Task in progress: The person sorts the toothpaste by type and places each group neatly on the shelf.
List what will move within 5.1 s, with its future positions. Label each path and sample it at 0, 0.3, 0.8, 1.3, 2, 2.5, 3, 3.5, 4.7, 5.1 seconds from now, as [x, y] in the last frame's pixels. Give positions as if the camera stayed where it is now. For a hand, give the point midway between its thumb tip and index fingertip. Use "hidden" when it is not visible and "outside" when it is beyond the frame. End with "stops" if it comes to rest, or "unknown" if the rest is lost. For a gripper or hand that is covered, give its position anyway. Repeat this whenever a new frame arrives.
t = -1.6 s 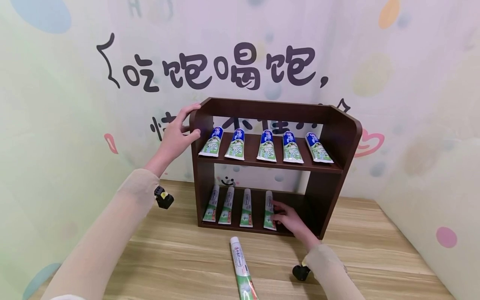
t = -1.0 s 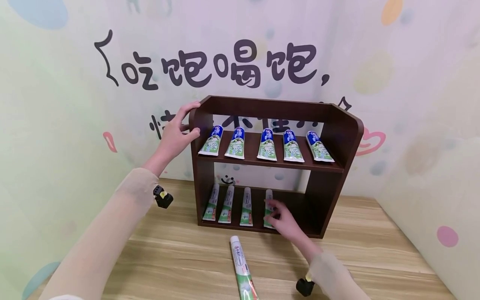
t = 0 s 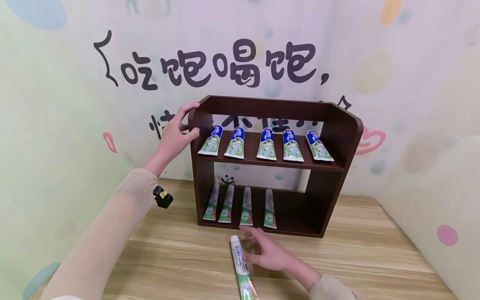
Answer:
right hand: [240, 240] [237, 248] [235, 257] [234, 260] [233, 259] [233, 260] [233, 260] [233, 260] [231, 267] [238, 265]

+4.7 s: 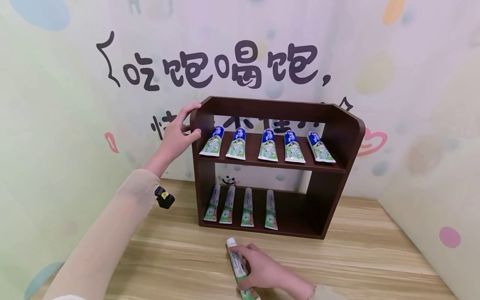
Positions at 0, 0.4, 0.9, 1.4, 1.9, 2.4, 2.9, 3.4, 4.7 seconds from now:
white and green toothpaste tube: [240, 272] [247, 270] [251, 270] [257, 253] [269, 235] [282, 213] [288, 200] [294, 194] [292, 210]
right hand: [233, 268] [239, 266] [242, 263] [250, 242] [264, 224] [281, 204] [288, 194] [293, 191] [294, 211]

